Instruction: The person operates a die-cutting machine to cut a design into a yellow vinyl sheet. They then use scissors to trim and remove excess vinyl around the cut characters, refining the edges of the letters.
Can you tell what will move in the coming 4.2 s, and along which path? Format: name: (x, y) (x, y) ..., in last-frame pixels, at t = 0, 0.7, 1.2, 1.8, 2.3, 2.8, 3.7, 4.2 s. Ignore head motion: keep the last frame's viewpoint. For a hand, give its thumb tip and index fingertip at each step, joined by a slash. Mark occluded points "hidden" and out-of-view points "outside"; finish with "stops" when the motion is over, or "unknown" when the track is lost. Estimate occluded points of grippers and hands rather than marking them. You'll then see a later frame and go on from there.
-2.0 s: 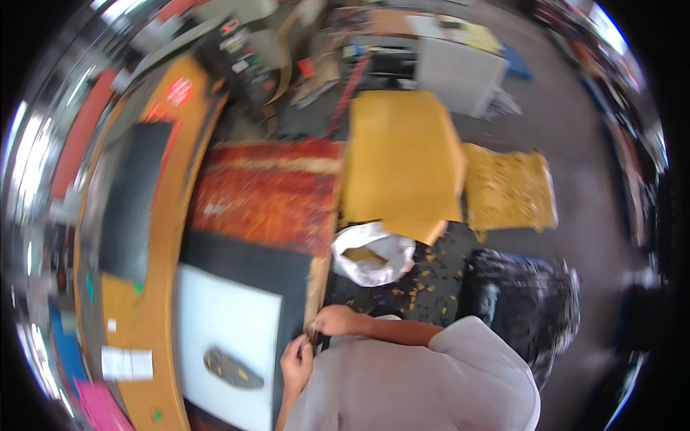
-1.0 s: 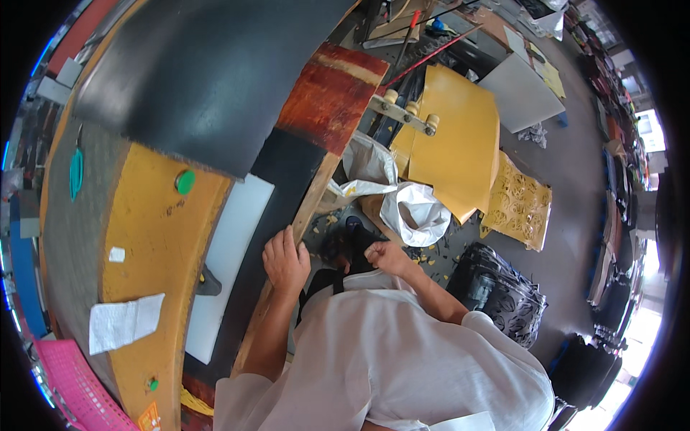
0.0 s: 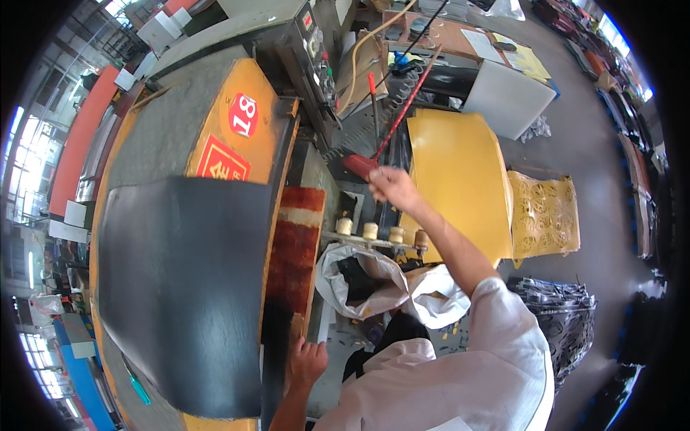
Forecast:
red-brown wooden sliding table: (294, 248) (314, 236) (308, 244) (307, 269) hidden hidden (291, 254) (296, 251)
left hand: (322, 347)/(321, 349) (329, 359)/(328, 355) (324, 356)/(321, 358) (328, 330)/(325, 327) (359, 336)/(354, 330) (393, 344)/(389, 339) (312, 346)/(315, 340) (317, 294)/(312, 287)
right hand: (372, 173)/(369, 183) (323, 64)/(330, 77) (430, 208)/(428, 217) (445, 396)/(440, 396) (397, 412)/(396, 410) (424, 411)/(422, 409) (460, 377)/(459, 378) (488, 278)/(488, 289)

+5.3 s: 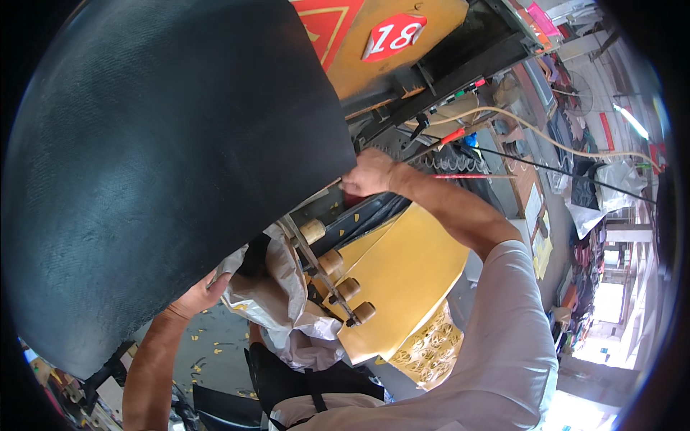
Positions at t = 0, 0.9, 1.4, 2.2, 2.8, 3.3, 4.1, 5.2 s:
red-brown wooden sliding table: hidden hidden hidden (274, 212) (271, 211) (271, 211) (271, 211) (243, 201)
right hand: (347, 186)/(357, 180) (362, 181)/(364, 179) (358, 185)/(363, 181) (440, 145)/(438, 151) (437, 149)/(440, 134) (431, 143)/(422, 126) (456, 116)/(444, 116) (435, 107)/(420, 111)

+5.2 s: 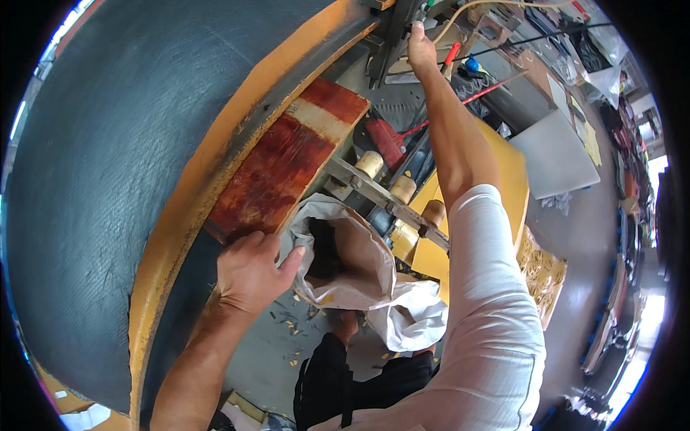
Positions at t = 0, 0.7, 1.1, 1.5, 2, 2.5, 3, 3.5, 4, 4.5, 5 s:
red-brown wooden sliding table: (282, 167) (283, 162) (283, 163) (277, 164) (272, 161) (277, 161) (340, 117) (331, 123) (307, 170) (268, 177) (261, 185)
left hand: (295, 250)/(270, 259) (284, 256)/(259, 263) (286, 257)/(260, 263) (284, 250)/(261, 258) (277, 233)/(259, 239) (279, 252)/(267, 253) (301, 262)/(284, 272) (304, 270)/(286, 279) (304, 261)/(284, 268) (214, 349)/(197, 336) (185, 391)/(161, 384)
right hand: (418, 23)/(409, 37) (403, 32)/(396, 47) (408, 27)/(398, 43) (427, 84)/(424, 87) (455, 378)/(454, 376) (493, 306)/(488, 315) (449, 9)/(442, 16) (434, 2)/(436, 10) (454, 291)/(449, 288) (450, 328)/(448, 332) (439, 364)/(441, 370)

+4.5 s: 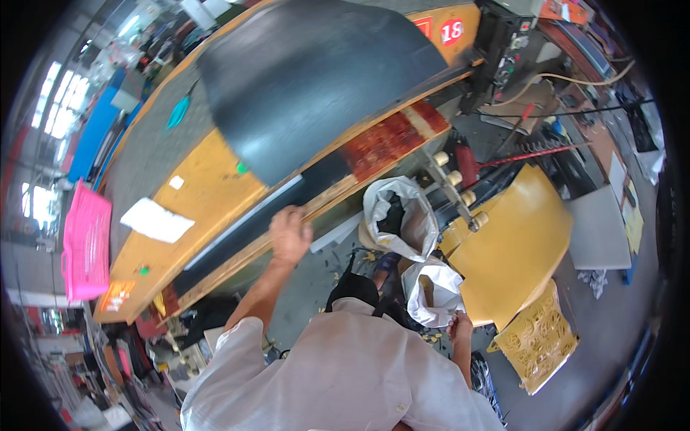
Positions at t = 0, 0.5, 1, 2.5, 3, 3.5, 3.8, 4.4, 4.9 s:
red-brown wooden sliding table: (388, 142) (383, 145) (377, 159) (379, 235) (425, 190) (425, 190) (433, 203) (434, 242) (434, 242)
white cutting board: (246, 221) (246, 221) (246, 221) (246, 221) (278, 268) (272, 265) (275, 265) (274, 269) (264, 272)
grey sole-shaped cutting die: hidden hidden hidden (293, 283) (425, 227) (426, 240) stops
black rubber sheet: (307, 81) (307, 81) (307, 81) (307, 81) (307, 81) (307, 81) (307, 81) (307, 81) (312, 66)
left hand: (307, 226)/(302, 211) (246, 264)/(231, 250) (253, 271)/(239, 260) (272, 361)/(269, 359) (323, 296)/(302, 271) (320, 295)/(302, 271) (318, 293)/(303, 269) (320, 290)/(310, 271) (262, 130)/(282, 137)
right hand: (458, 313)/(455, 315) (437, 342)/(436, 348) (414, 359)/(412, 365) (295, 288)/(302, 258) (418, 248)/(429, 225) (436, 301)/(438, 295) (428, 299)/(429, 291) (396, 325)/(396, 319) (381, 322)/(382, 316)

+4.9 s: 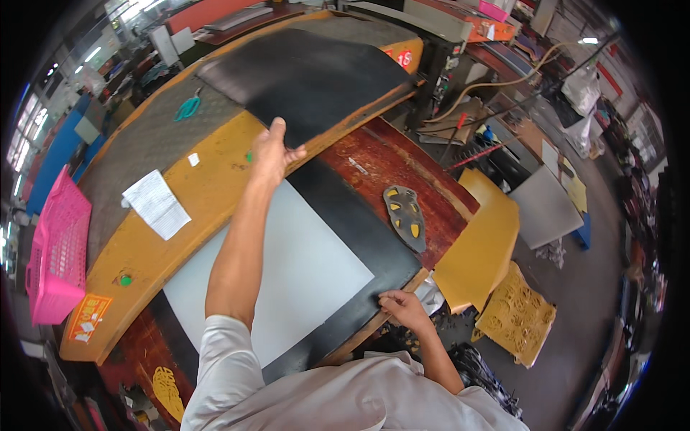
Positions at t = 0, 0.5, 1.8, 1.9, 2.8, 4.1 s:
white cutting board: (282, 275) (282, 275) (282, 275) (282, 275) (282, 275) (245, 280)
grey sole-shaped cutting die: (405, 218) (400, 206) (290, 300) stops
black rubber sheet: (302, 84) (306, 136) (304, 137) (314, 152) (401, 203) (380, 190)
left hand: (281, 118)/(292, 128) (312, 212)/(316, 205) (317, 183)/(327, 176) (344, 211)/(357, 205) (345, 206)/(341, 209) (190, 318)/(183, 328)
right hand: (385, 297)/(382, 294) (389, 224)/(404, 201) (414, 205)/(379, 209) (423, 209)/(392, 208) (454, 247)/(454, 240) (332, 231)/(345, 227)

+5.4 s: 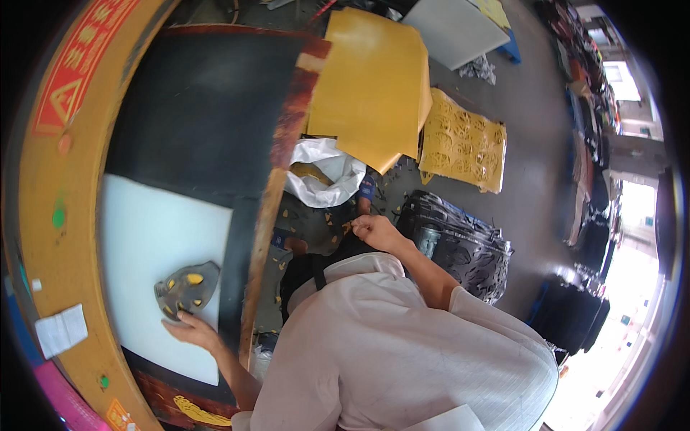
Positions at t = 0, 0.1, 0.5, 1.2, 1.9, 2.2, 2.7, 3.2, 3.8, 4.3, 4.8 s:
yellow vinyl sheet: (372, 86) (372, 86) (372, 86) (412, 70) (392, 129) (413, 140) (449, 192) (277, 380) (196, 331) (141, 347) (104, 354)
left hand: (177, 311)/(162, 314) (187, 311)/(166, 317) (335, 288)/(329, 285) (349, 180)/(345, 183) (317, 150)/(334, 160) (376, 143)/(374, 146) (359, 229)/(354, 215) (295, 389)/(289, 380) (184, 368)/(182, 359) (233, 328)/(194, 320) (119, 349)/(129, 347)
right hand: (356, 228)/(354, 225) (365, 222)/(361, 221) (375, 158)/(370, 160) (393, 97)/(388, 101) (432, 171)/(430, 173) (445, 165)/(442, 166) (480, 144)/(477, 128) (329, 228)/(319, 223) (167, 194)/(167, 191) (149, 184)/(153, 178) (214, 277)/(191, 254)

